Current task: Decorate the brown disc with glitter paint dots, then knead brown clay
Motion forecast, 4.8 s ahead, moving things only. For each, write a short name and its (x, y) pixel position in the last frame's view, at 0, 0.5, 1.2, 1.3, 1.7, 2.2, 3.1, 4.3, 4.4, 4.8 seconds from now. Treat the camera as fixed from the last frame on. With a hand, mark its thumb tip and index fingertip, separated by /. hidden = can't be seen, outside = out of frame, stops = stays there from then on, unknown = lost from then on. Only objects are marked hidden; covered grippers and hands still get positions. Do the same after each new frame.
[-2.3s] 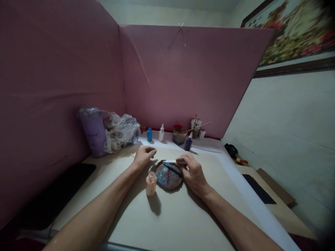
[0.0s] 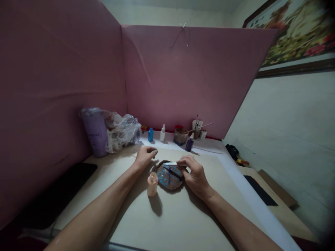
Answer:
white brush pen: (176, 164) (176, 165) (176, 164) (175, 166) (175, 166) (175, 165) (183, 162) stops
right hand: (184, 169)/(177, 166) (181, 168)/(176, 167) (179, 164)/(177, 166) (178, 165)/(176, 167) (178, 165)/(176, 168) (177, 164)/(175, 166) (185, 159)/(184, 163) (182, 162)/(181, 165) (183, 162)/(182, 165) (185, 163)/(183, 164)

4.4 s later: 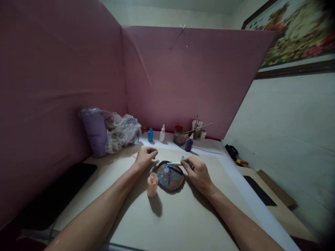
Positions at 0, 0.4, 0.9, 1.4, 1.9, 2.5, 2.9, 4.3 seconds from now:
white brush pen: (180, 164) (182, 164) (182, 165) (187, 164) (186, 168) stops
right hand: (183, 162)/(182, 165) (184, 163)/(183, 164) (185, 164)/(183, 164) (189, 164)/(186, 163) (191, 169)/(187, 168) stops

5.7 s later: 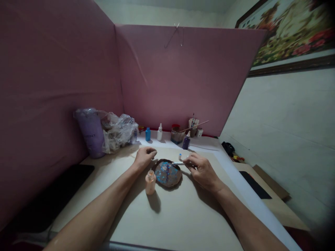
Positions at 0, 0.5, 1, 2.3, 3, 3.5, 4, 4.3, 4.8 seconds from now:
right hand: (186, 164)/(183, 166) (186, 165)/(184, 167) (186, 164)/(184, 167) (185, 162)/(187, 169) (186, 162)/(189, 170) (186, 158)/(186, 159) (185, 165)/(185, 168) (188, 163)/(189, 168) (188, 165)/(190, 168)

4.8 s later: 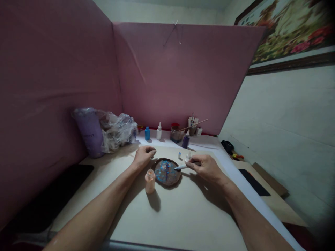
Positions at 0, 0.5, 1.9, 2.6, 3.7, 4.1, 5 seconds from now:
white brush pen: (187, 166) (187, 166) (187, 160) (187, 155) (185, 171) (177, 181) (177, 176)
left hand: (156, 151)/(156, 153) (156, 152)/(156, 153) (136, 158)/(149, 147) (152, 186)/(156, 182) (145, 188)/(155, 180) (148, 189)/(157, 180) (147, 191)/(156, 184)
right hand: (188, 163)/(189, 167) (188, 163)/(190, 168) (187, 161)/(188, 161) (191, 157)/(188, 153) (184, 170)/(186, 171) (176, 183)/(176, 182) (176, 173)/(179, 177)

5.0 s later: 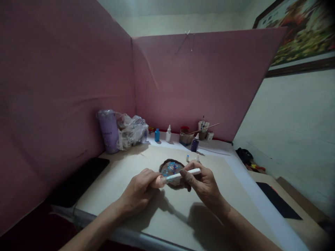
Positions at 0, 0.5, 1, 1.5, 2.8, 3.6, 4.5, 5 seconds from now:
white brush pen: (183, 175) (192, 165) (186, 168) (181, 174) (184, 173) (194, 166) stops
peach glitter paint bottle: (159, 181) (157, 178) (157, 178) (157, 180) (158, 181) (157, 140) (155, 146) (154, 145)
left hand: (154, 186)/(163, 181) (153, 184)/(160, 178) (153, 184)/(160, 178) (156, 184)/(162, 179) (156, 184)/(161, 181) (161, 145)/(159, 142) (158, 150)/(157, 146) (157, 150)/(156, 145)
right hand: (182, 172)/(185, 176) (194, 156)/(197, 164) (190, 159)/(193, 168) (181, 170)/(184, 176) (184, 169)/(187, 175) (191, 159)/(195, 166) stops

